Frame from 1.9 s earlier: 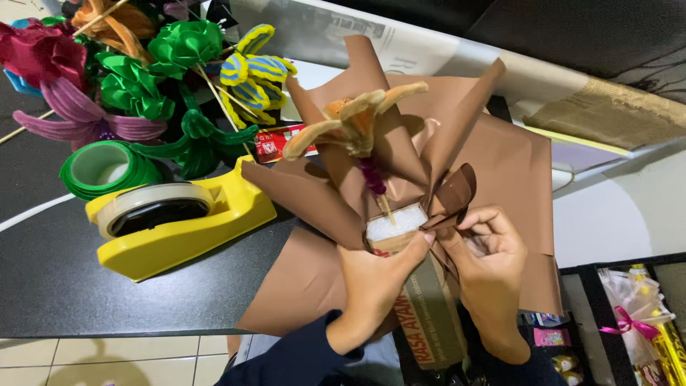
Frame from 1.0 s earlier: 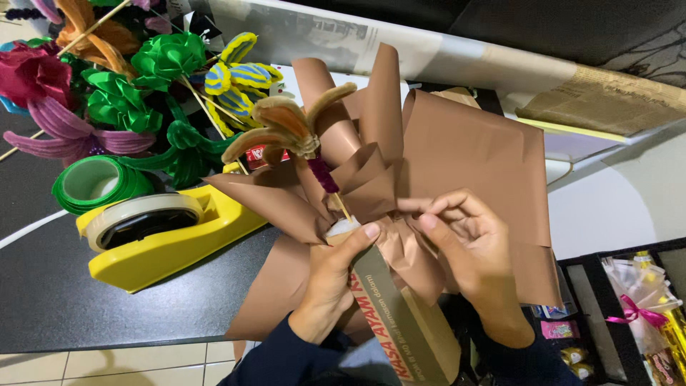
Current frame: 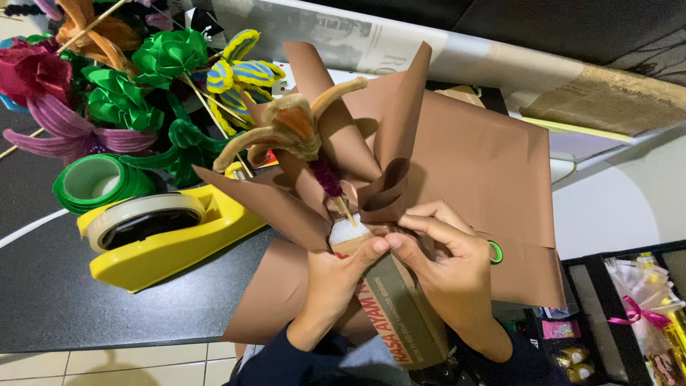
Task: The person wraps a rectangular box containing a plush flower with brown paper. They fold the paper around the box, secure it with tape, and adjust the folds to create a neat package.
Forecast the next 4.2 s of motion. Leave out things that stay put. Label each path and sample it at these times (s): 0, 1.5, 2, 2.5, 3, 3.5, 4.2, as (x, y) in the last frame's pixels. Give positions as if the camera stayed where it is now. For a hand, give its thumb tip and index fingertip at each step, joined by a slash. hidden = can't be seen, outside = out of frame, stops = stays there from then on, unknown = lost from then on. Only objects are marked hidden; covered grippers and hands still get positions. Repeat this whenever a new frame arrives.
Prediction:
cardboard box bouquet with plush flower and brown wrapping: (347, 218) (335, 218) (334, 217) (375, 158) (362, 166) (363, 164) (391, 166)
small folded piece of brown paper: (386, 209) (377, 218) (365, 218) (395, 178) (365, 184) (362, 183) (460, 137)
left hand: (383, 239)/(375, 223) (362, 234)/(354, 216) (356, 238)/(356, 224) (365, 258)/(337, 213) (333, 133)/(325, 145) (324, 179)/(329, 190) (430, 204)/(414, 174)
right hand: (393, 236)/(396, 219) (384, 237)/(370, 229) (364, 259)/(368, 221) (410, 221)/(414, 184) (398, 207)/(384, 179) (394, 205)/(389, 176) (425, 187)/(434, 163)

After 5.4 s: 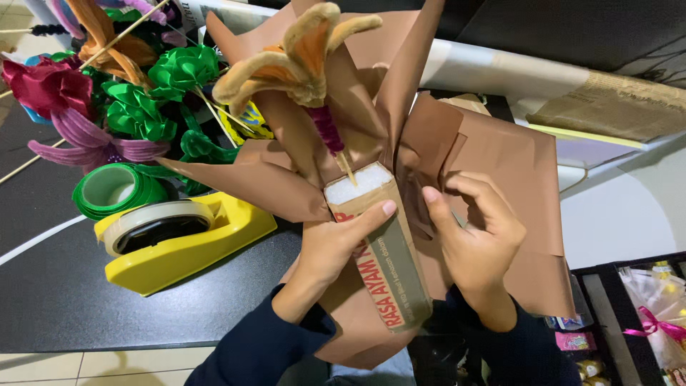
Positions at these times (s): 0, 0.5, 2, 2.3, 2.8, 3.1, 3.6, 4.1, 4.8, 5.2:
cardboard box bouquet with plush flower and brown wrapping: (357, 184) (361, 181) (356, 204) (338, 215) (340, 204) (321, 209) (336, 210) (355, 227) (362, 232) (352, 221)
small folded piece of brown paper: (429, 161) (427, 161) (445, 156) (468, 138) (395, 182) (378, 213) (379, 204) (460, 200) (492, 204) (467, 208)
left hand: (402, 198)/(383, 185) (407, 187)/(381, 174) (385, 237)/(375, 202) (358, 247)/(371, 205) (382, 230)/(386, 205) (368, 240)/(383, 226) (366, 218)/(361, 205) (354, 220)/(344, 213) (372, 223)/(320, 159) (352, 202)/(333, 155)
right hand: (432, 185)/(445, 187) (443, 179)/(443, 189) (435, 157)/(438, 152) (463, 143)/(465, 130) (426, 206)/(424, 196) (391, 259)/(386, 214) (392, 220)/(393, 187) (494, 198)/(477, 190) (532, 207)/(509, 190) (504, 201)/(485, 191)

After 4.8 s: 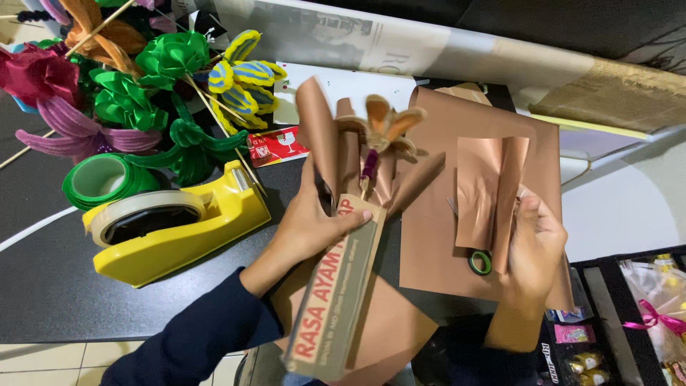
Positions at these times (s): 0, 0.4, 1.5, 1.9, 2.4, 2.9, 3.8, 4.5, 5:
cardboard box bouquet with plush flower and brown wrapping: (356, 223) (347, 212) (344, 195) stops
small folded piece of brown paper: (490, 195) (468, 198) (379, 207) (378, 209) (371, 210) (371, 208) (390, 197) (349, 185) (349, 185)
left hand: (367, 214)/(315, 150) (347, 193)/(328, 145) (363, 200)/(357, 195) (388, 231)/(377, 204) (378, 221)/(370, 212) (380, 216)/(372, 217) (386, 228)/(388, 226) (348, 203)/(297, 152) (390, 234)/(403, 232)
right hand: (531, 197)/(508, 181) (502, 193)/(484, 182) (431, 209)/(434, 203) (399, 229)/(405, 228) (402, 235)/(409, 227) (421, 224)/(419, 215) (402, 233)/(406, 234) (428, 236)/(409, 219) (433, 246)/(394, 239)

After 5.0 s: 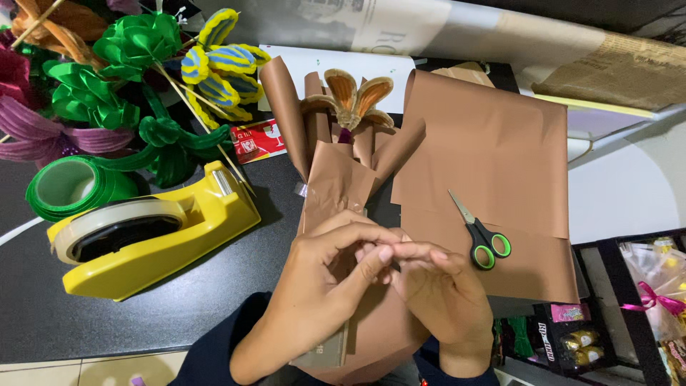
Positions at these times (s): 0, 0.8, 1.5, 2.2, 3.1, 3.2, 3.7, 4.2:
small folded piece of brown paper: (337, 195) (337, 195) (344, 207) (349, 241) (352, 259) (362, 227) (351, 210) (340, 216)
left hand: (388, 248)/(402, 243) (304, 256)/(309, 265) (332, 218)/(294, 206) (354, 212)/(332, 212) (357, 224)/(328, 218) (325, 208)/(312, 211) (329, 200)/(297, 201) (360, 236)/(314, 208)
right hand: (435, 254)/(392, 248) (431, 213)/(432, 185) (374, 225)/(375, 222) (368, 205)/(366, 192) (417, 257)/(409, 262) (441, 281)/(436, 275) (387, 244)/(383, 232) (392, 234)/(377, 236)

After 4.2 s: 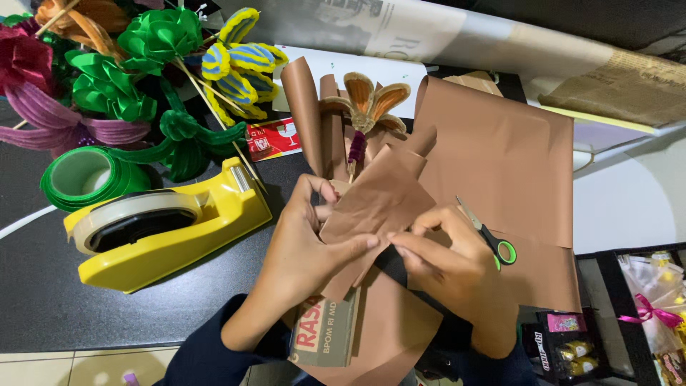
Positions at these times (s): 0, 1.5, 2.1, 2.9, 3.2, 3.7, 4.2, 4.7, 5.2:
small folded piece of brown paper: (375, 214) (367, 214) (365, 218) (363, 211) (367, 213) (354, 222) (344, 228) (344, 233) (349, 239)
left hand: (376, 237)/(331, 207) (371, 235)/(344, 221) (366, 230)/(331, 214) (369, 237)/(341, 219) (366, 238)/(339, 224) (363, 243)/(356, 202) (357, 227)/(357, 212) (361, 216)/(355, 215) (368, 220)/(359, 220)
right hand: (408, 236)/(393, 237) (397, 225)/(392, 230) (392, 225)/(391, 209) (397, 218)/(385, 223) (397, 220)/(388, 227) (391, 225)/(395, 212) (398, 225)/(389, 214) (387, 234)/(388, 240) (393, 246)/(396, 253)

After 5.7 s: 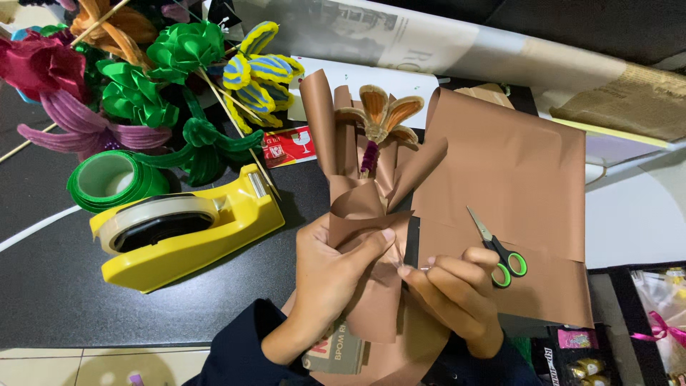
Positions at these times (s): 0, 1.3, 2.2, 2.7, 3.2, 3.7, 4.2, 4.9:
small folded piece of brown paper: (370, 252) (356, 227) (351, 231) (360, 229) (369, 226) (384, 231) (388, 229) (404, 209)
left hand: (386, 231)/(379, 234) (375, 209)/(364, 199) (374, 207)/(358, 196) (362, 207)/(363, 197) (371, 213)/(371, 197) (388, 215)/(368, 195) (395, 211)/(365, 160) (404, 218)/(363, 160)
right hand: (414, 266)/(410, 270) (442, 242)/(445, 243) (403, 254)/(401, 247) (415, 277)/(404, 256) (409, 257)/(417, 256) (432, 264)/(458, 260) (425, 239)/(419, 256) (414, 224)/(411, 212)

